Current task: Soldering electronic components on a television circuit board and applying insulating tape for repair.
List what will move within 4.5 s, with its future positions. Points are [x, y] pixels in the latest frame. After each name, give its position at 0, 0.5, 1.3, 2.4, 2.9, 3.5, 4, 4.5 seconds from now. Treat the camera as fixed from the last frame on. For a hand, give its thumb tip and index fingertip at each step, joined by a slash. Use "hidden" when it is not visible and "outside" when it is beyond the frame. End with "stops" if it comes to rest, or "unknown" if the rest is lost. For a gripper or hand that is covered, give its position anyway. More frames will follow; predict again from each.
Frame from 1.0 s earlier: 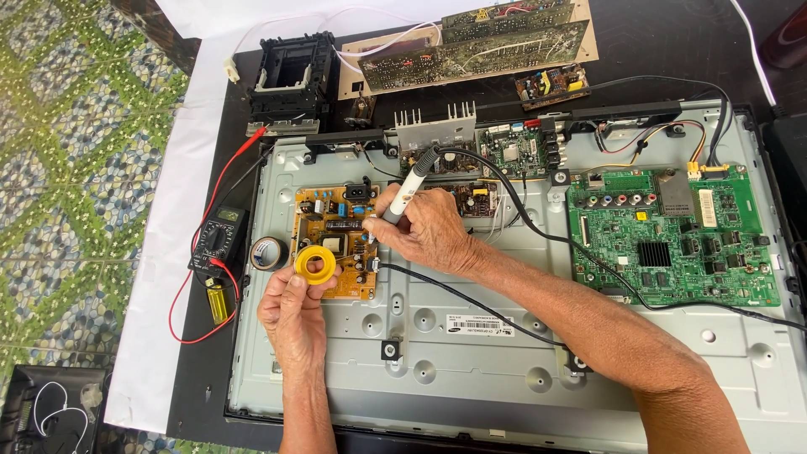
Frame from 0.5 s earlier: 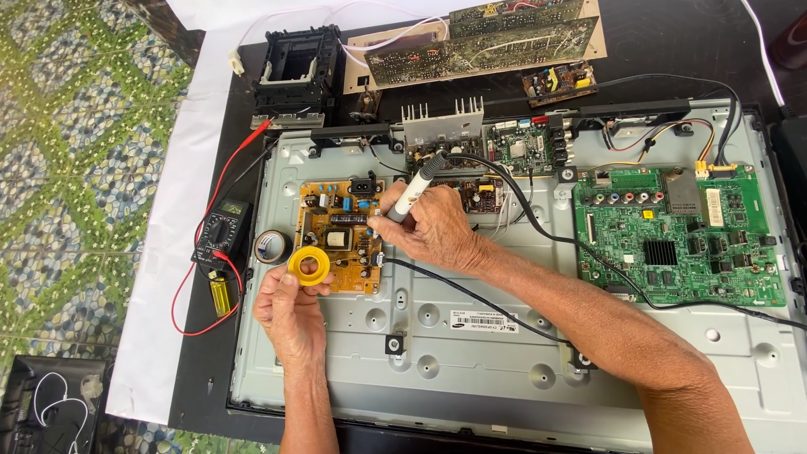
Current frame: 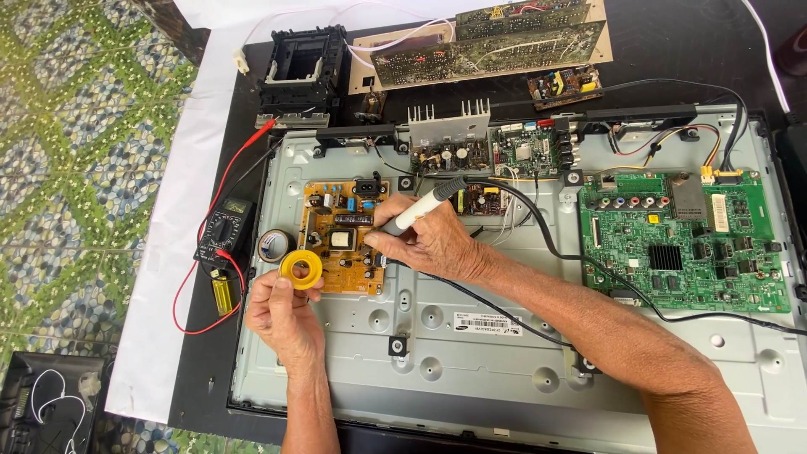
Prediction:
white and gray soldering iron: [414, 213] [407, 218] [416, 222] [402, 254] [399, 258] [422, 245] [408, 259] [402, 259]
yellow solder wire spool: [301, 269] [307, 264] [313, 262] [313, 262] [315, 263] [319, 269] stops
left hand: [282, 278]/[291, 278] [290, 273]/[300, 272] [299, 267]/[310, 266] [299, 269]/[310, 267] [302, 268]/[311, 267] [305, 275]/[313, 275] stops
right hand: [369, 230]/[374, 219] [366, 241]/[367, 222] [364, 245]/[367, 230] [351, 263]/[356, 247] [350, 265]/[358, 251] [364, 257]/[370, 244] [355, 266]/[364, 255] [353, 267]/[363, 258]

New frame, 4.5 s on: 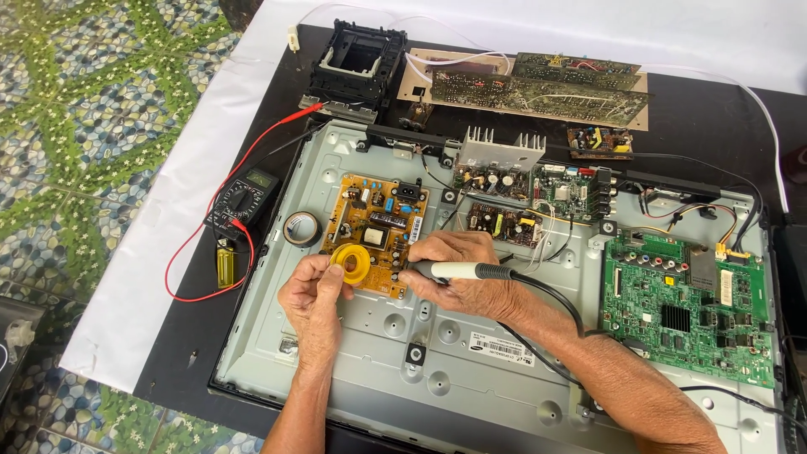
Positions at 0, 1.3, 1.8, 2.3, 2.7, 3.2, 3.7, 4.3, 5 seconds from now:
white and gray soldering iron: [451, 271] [568, 249] [781, 316] outside outside outside [685, 387] [664, 375] [651, 371]
yellow solder wire spool: [351, 262] [347, 263] [344, 262] [332, 275] [547, 292] [594, 276] [595, 306] [588, 301] [581, 280]
left hand: [339, 265]/[343, 269] [331, 267]/[335, 275] [327, 267]/[331, 271] [311, 287]/[312, 274] [527, 288]/[535, 279] [571, 265]/[579, 272] [576, 295]/[583, 297] [570, 290]/[576, 296] [559, 277]/[567, 273]
right hand: [401, 269]/[411, 262] [471, 254]/[484, 239] unknown

